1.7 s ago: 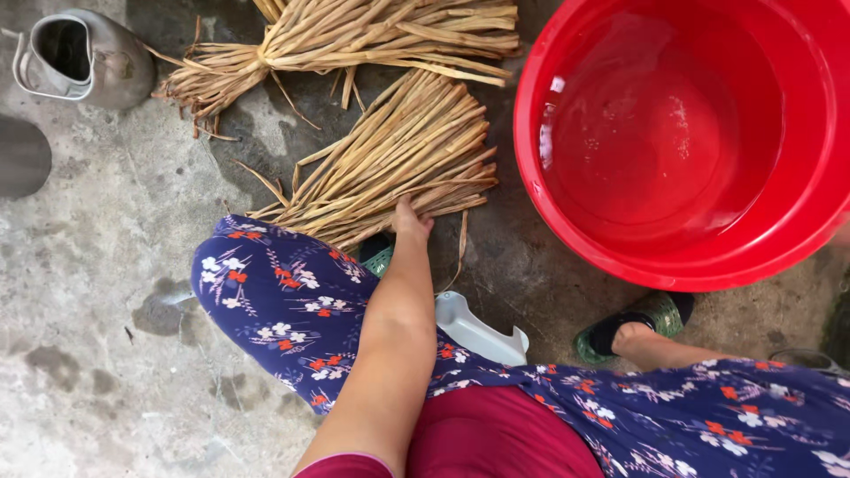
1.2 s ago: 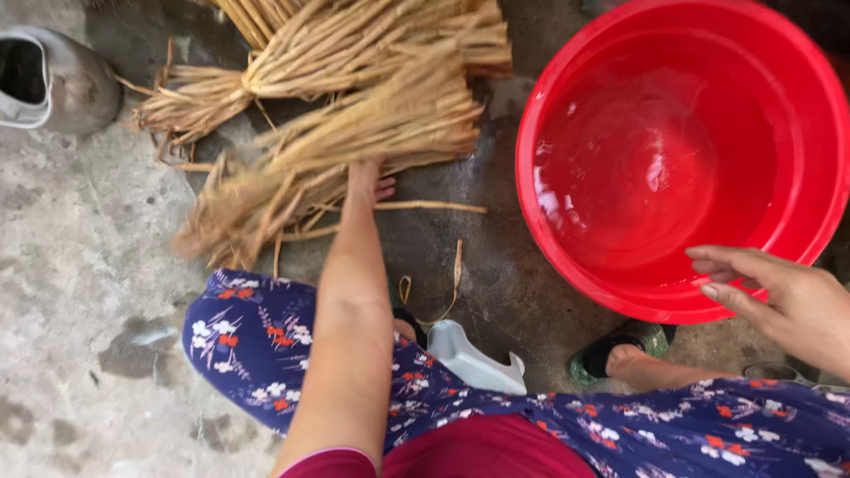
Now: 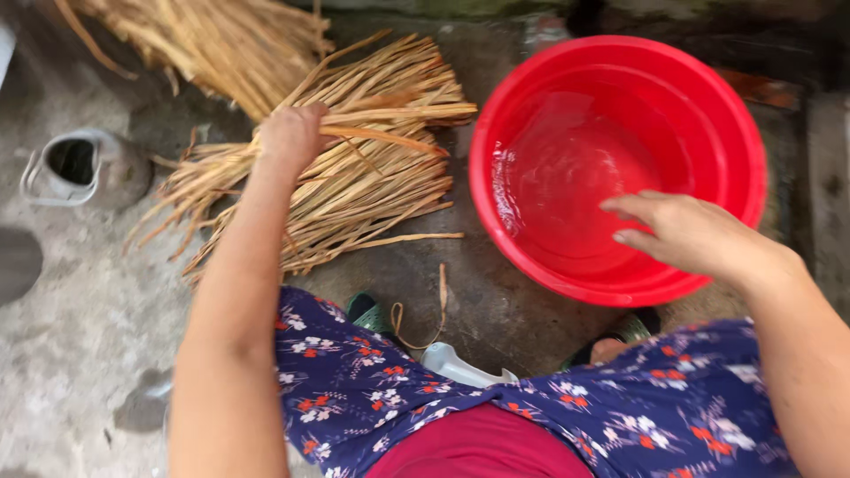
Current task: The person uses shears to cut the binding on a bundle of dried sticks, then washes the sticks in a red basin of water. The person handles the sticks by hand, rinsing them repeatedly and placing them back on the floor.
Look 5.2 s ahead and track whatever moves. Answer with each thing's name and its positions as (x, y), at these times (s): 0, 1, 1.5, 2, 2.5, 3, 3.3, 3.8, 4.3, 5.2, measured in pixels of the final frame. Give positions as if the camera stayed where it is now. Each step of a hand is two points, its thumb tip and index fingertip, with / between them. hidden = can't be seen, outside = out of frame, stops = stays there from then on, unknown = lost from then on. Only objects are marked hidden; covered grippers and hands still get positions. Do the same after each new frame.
small bunch of dried sticks: (303, 133) (527, 121) (591, 147) (617, 158) (607, 154) (600, 161) (557, 153) (595, 165) (610, 163) (619, 182)
left hand: (336, 142)/(323, 117) (467, 87)/(484, 72) (429, 42)/(427, 32) (515, 51)/(519, 50) (552, 130)/(555, 134) (491, 193)/(494, 164) (477, 155)/(478, 154) (458, 114)/(460, 100) (576, 201)/(572, 232) (559, 222)/(549, 228)
right hand: (615, 236)/(603, 199) (575, 187)/(583, 178) (617, 216)/(626, 225) (574, 221)/(566, 230) (574, 194)/(560, 182) (557, 201)/(554, 217) (512, 204)/(511, 205) (568, 233)/(580, 228) (554, 191)/(550, 197) (553, 191)/(558, 193)

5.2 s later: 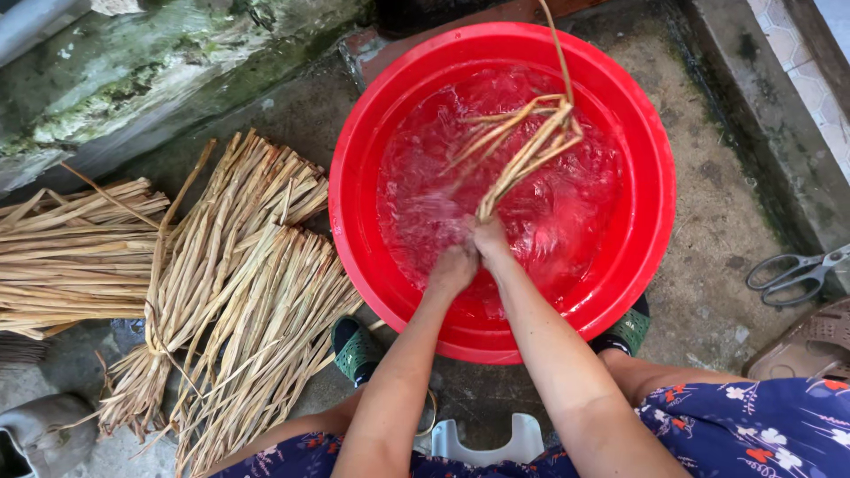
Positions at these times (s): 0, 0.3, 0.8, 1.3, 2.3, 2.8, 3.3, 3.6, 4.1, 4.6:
small bunch of dried sticks: (518, 162) (523, 174) (519, 174) (502, 180) (492, 155) (496, 173) (565, 205) (486, 175) (541, 204) (488, 164)
left hand: (482, 236)/(478, 243) (519, 265)/(514, 279) (448, 234)/(462, 223) (517, 268)/(513, 279) (497, 253)/(488, 265) (471, 232)/(476, 247) (534, 279)/(536, 282) (468, 246)/(473, 248) (532, 273)/(529, 276) (457, 239)/(458, 235)
right hand: (458, 209)/(465, 206) (506, 193)/(495, 188) (606, 149)/(581, 153) (469, 226)/(463, 223) (446, 222)/(457, 215) (445, 212)/(447, 210) (587, 150)/(579, 144) (455, 186)/(468, 176) (533, 180)/(529, 179) (477, 176)/(513, 168)

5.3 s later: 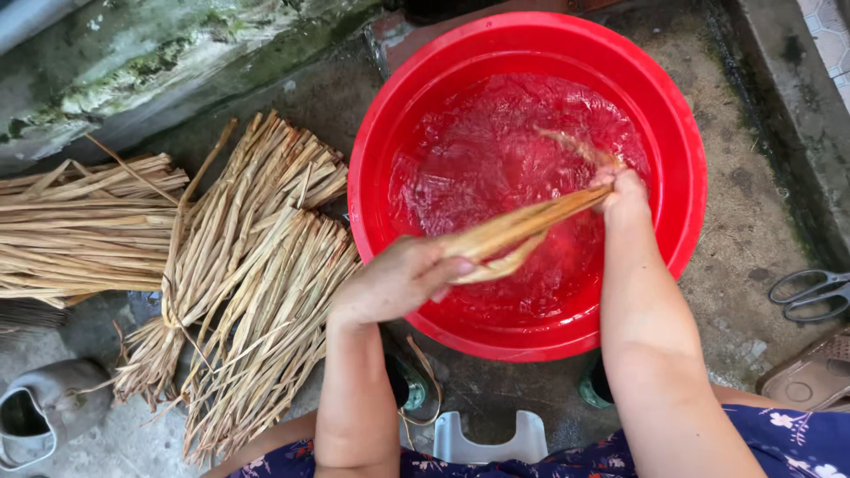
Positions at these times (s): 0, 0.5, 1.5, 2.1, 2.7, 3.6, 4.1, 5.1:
small bunch of dried sticks: (551, 212) (477, 139) (457, 137) (447, 135) (481, 175) (468, 171) (508, 189) (503, 207)
left hand: (467, 267)/(478, 259) (472, 227)/(481, 239) (449, 190)/(479, 189) (469, 190)/(492, 193) (508, 226)/(510, 224) (498, 196)/(505, 185) (546, 301)/(539, 276) (531, 225)/(518, 237)
right hand: (612, 146)/(607, 149) (432, 213)/(441, 218) (458, 205)/(470, 174) (466, 202)/(477, 181) (483, 205)/(481, 196) (490, 191)/(495, 181) (486, 207)/(486, 207) (475, 194)/(494, 179)

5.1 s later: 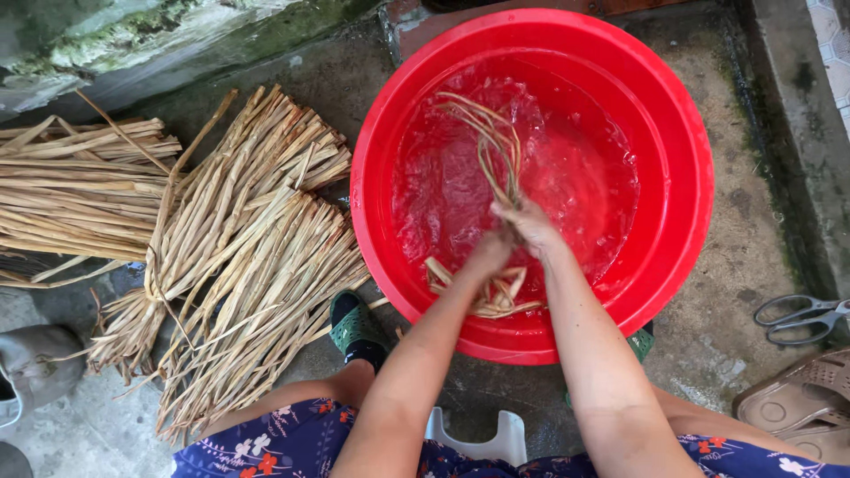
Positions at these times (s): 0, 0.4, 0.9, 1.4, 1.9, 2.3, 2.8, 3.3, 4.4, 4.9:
small bunch of dried sticks: (505, 206) (553, 228) (483, 133) (498, 148) (507, 174) (503, 188) (491, 171) (500, 155) outside (792, 158)
left hand: (531, 226)/(517, 237) (563, 240)/(558, 250) (456, 120)/(427, 122) (501, 211)/(503, 207) (523, 261)/(521, 261) (543, 300)/(545, 297) (501, 231)/(515, 233) (528, 233)/(513, 235) unknown
right hand: (479, 190)/(498, 176) (625, 133)/(608, 132) (544, 168)/(541, 164) (512, 200)/(507, 199) (525, 259)/(522, 258) (507, 269)/(502, 263) (479, 255)/(475, 243) (492, 263)/(492, 275) (800, 219)/(783, 224) (677, 201)/(661, 199)

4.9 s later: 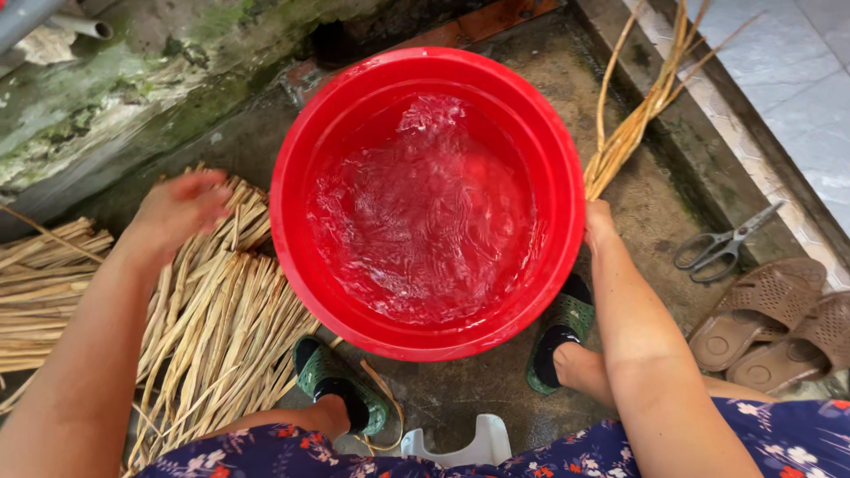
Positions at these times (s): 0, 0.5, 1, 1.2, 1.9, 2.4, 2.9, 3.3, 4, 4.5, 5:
red plastic basin: (428, 204) (428, 204) (428, 204) (428, 204) (428, 204) (421, 200) (430, 210) (436, 229) (438, 248) stops
small bunch of dried sticks: hidden hidden hidden hidden (226, 345) (198, 344) (116, 336) (62, 318) (347, 187) (386, 216) (395, 222)
left hand: (229, 191)/(229, 176) (207, 340)/(182, 330) (227, 353)/(168, 338) (233, 346)/(166, 321) (251, 339)/(224, 329) (220, 337)/(195, 331) (138, 337)/(110, 318) (90, 321)/(69, 304) (375, 227)/(404, 203) (396, 256)/(393, 254) (421, 253)/(440, 260)
right hand: (572, 180)/(560, 182) (574, 160)/(569, 163) (515, 156)/(516, 157) (424, 241)/(423, 241) (411, 281)/(401, 280) (390, 334)/(381, 291) (420, 322)/(402, 298) (450, 342)/(429, 321) (437, 383)/(426, 358) (445, 236)/(458, 218) (421, 251)/(415, 253)

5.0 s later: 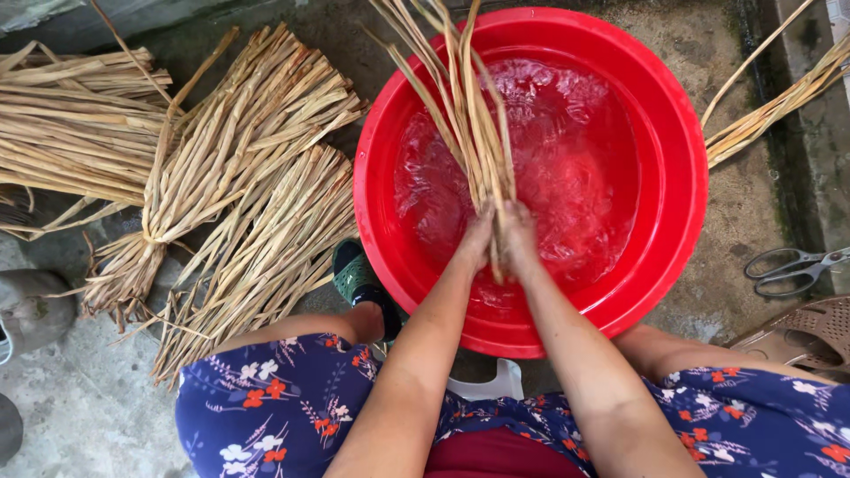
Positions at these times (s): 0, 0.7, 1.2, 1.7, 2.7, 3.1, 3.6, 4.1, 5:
small bunch of dried sticks: (478, 146) (455, 131) (467, 131) (508, 142) (468, 139) (520, 152) (509, 157) (558, 203) (499, 169)
left hand: (496, 188)/(505, 202) (475, 171)/(495, 163) (466, 163)/(497, 176) (526, 241)/(509, 225) (470, 171)/(501, 159) (509, 163)/(533, 177) (529, 176)/(523, 181) (548, 231)/(544, 223) (500, 156)/(523, 157)
right hand: (504, 183)/(491, 185) (463, 189)/(492, 161) (479, 193)/(485, 173) (508, 178)/(527, 165) (469, 184)/(482, 160) (512, 171)/(511, 169) (543, 159)/(538, 163) (545, 184)/(558, 187) (503, 159)/(514, 138)

